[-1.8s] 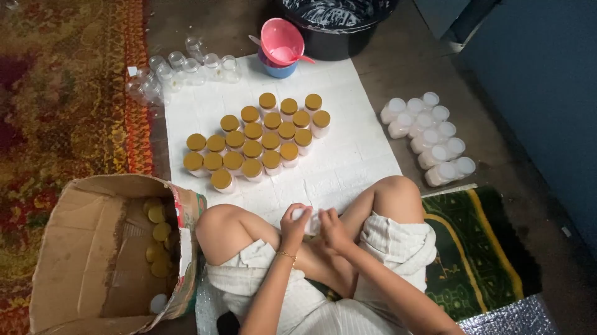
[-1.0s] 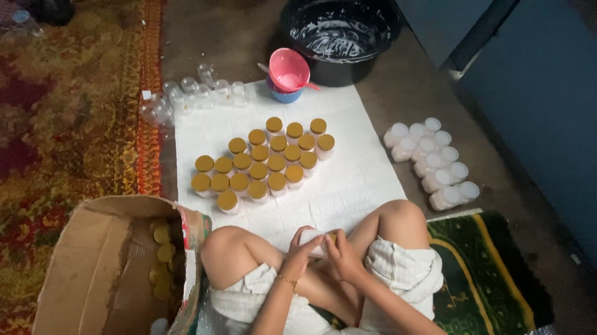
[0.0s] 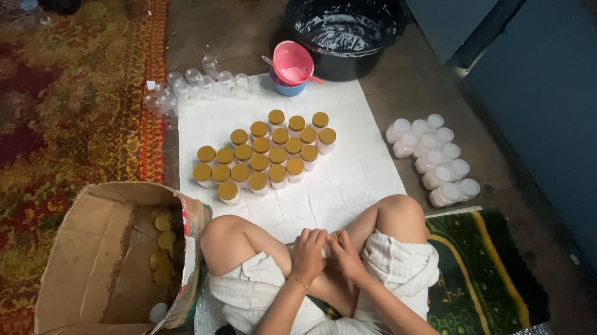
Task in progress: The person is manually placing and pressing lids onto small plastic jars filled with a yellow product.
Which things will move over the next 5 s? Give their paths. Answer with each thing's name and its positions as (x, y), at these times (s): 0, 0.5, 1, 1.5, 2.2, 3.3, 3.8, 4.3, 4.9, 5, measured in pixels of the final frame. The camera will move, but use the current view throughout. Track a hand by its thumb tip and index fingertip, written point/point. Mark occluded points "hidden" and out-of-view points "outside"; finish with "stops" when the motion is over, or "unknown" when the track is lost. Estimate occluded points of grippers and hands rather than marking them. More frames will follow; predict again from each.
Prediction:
small filled plastic jar: (323, 247) (323, 246) (323, 243) (315, 235) (313, 234) (301, 232) (301, 230) (315, 238) (315, 245) (316, 246)
gold jar lid: (334, 241) (334, 241) (333, 241) (325, 238) (324, 229) (314, 231) (314, 227) (324, 236) (325, 244) (325, 245)
left hand: (322, 249)/(328, 237) (321, 250)/(327, 235) (318, 251)/(326, 235) (330, 257)/(326, 229) (322, 249)/(316, 224) (290, 212)/(303, 220) (300, 219)/(294, 214) (327, 260)/(323, 228) (313, 258)/(318, 235) (312, 256)/(318, 236)
right hand: (330, 238)/(329, 239) (329, 239)/(329, 243) (326, 243)/(331, 234) (317, 243)/(317, 222) (317, 235)/(319, 213) (307, 245)/(306, 230) (316, 217)/(314, 222) (321, 242)/(317, 222) (319, 249)/(321, 232) (322, 235)/(325, 239)

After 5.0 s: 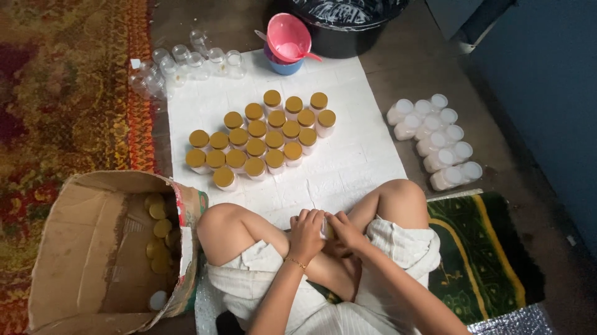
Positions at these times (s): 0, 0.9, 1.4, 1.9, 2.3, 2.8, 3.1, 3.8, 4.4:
small filled plastic jar: (321, 227) (319, 220) (322, 226) (323, 221) (335, 241) (330, 228) (336, 232) (314, 211) (318, 215)
gold jar lid: (330, 226) (329, 219) (332, 223) (338, 218) (345, 241) (345, 235) (344, 231) (320, 206) (326, 212)
left hand: (318, 237)/(323, 217) (317, 224)/(320, 207) (333, 240)/(327, 216) (334, 239)/(331, 209) (342, 260)/(342, 237) (324, 237)/(329, 216) (341, 250)/(347, 223) (318, 225)/(314, 203) (326, 233)/(323, 207)
right hand: (327, 216)/(330, 220) (334, 220)/(332, 225) (321, 226)/(328, 214) (329, 221)/(334, 208) (340, 248)/(343, 234) (337, 212)/(339, 223) (339, 238)/(340, 220) (312, 205)/(321, 202) (318, 219)/(324, 203)

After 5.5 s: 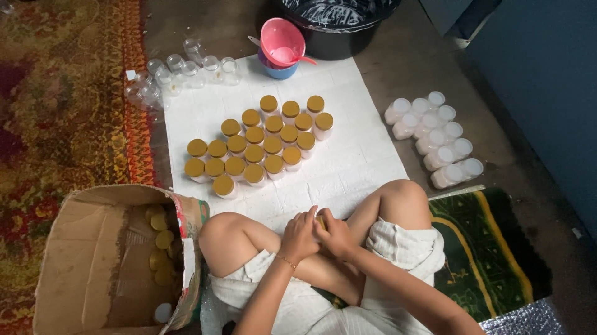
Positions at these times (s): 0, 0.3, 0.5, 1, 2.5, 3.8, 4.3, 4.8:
small filled plastic jar: (314, 225) (316, 227) (311, 224) (316, 233) (317, 227) (320, 231) (325, 233) (336, 156)
gold jar lid: (321, 221) (321, 220) (322, 220) (323, 230) (325, 224) hidden (332, 233) (338, 150)
left hand: (315, 242)/(316, 206) (307, 232)/(317, 203) (322, 246)/(316, 206) (323, 249)/(319, 226) (320, 239)/(321, 218) (316, 245)/(320, 221) (327, 225)/(326, 214) (319, 233)/(320, 204)
right hand: (314, 222)/(318, 217) (316, 212)/(315, 215) (318, 229)/(320, 213) (315, 233)/(322, 224) (315, 230)/(321, 207) (320, 221)/(324, 224) (328, 214)/(323, 234) (330, 155)/(340, 147)

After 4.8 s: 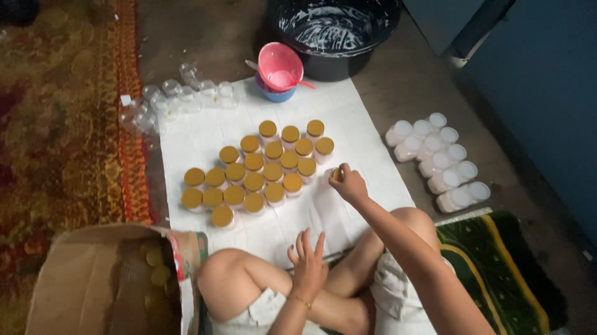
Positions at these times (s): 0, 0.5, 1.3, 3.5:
small filled plastic jar: (336, 180) (324, 169) stops
gold jar lid: (339, 174) (326, 164) stops
small filled plastic jar: (407, 149) (407, 149) (393, 162) (316, 239)
left hand: (321, 263)/(322, 233) (328, 267)/(321, 235) (331, 269)/(324, 238) (188, 281)/(189, 272)
right hand: (331, 180)/(340, 170) (330, 166)/(340, 146) (394, 166)/(394, 152) unknown

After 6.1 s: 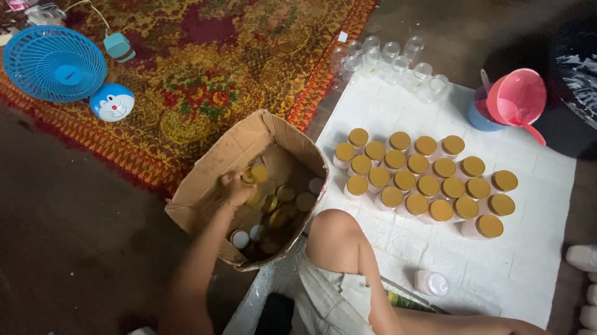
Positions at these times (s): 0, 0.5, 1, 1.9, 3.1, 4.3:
small filled plastic jar: (431, 283) (431, 283) (431, 283) (431, 283) (428, 295) (426, 294)
gold jar lid: hidden hidden (278, 190) (475, 297) (437, 291) (435, 290)
left hand: (257, 185)/(244, 173) (285, 213)/(288, 199) (288, 202)/(282, 200) (413, 257)/(402, 255) (429, 289)/(421, 279) (439, 274)/(426, 284)

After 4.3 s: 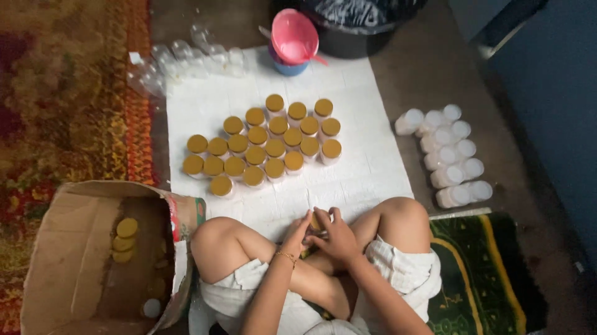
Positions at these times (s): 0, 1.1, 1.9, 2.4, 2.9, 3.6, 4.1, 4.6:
small filled plastic jar: (314, 229) (329, 249) (321, 240) (318, 241) (319, 239) (314, 240) (316, 235) (324, 246)
gold jar lid: (316, 221) (345, 249) (333, 243) (325, 239) (326, 232) (328, 240) (334, 235) (332, 249)
left hand: (313, 207)/(314, 221) (344, 277)/(326, 246) (314, 250)/(317, 230) (329, 262)/(324, 234) (313, 249)/(316, 228) (320, 220)/(322, 225) (324, 232)/(317, 221) (335, 270)/(330, 243)
right hand: (310, 240)/(315, 209) (340, 235)/(341, 235) (321, 230)/(322, 231) (316, 245)/(322, 228) (319, 228)/(324, 231) (320, 243)/(324, 224) (330, 233)/(331, 227) (326, 257)/(328, 238)

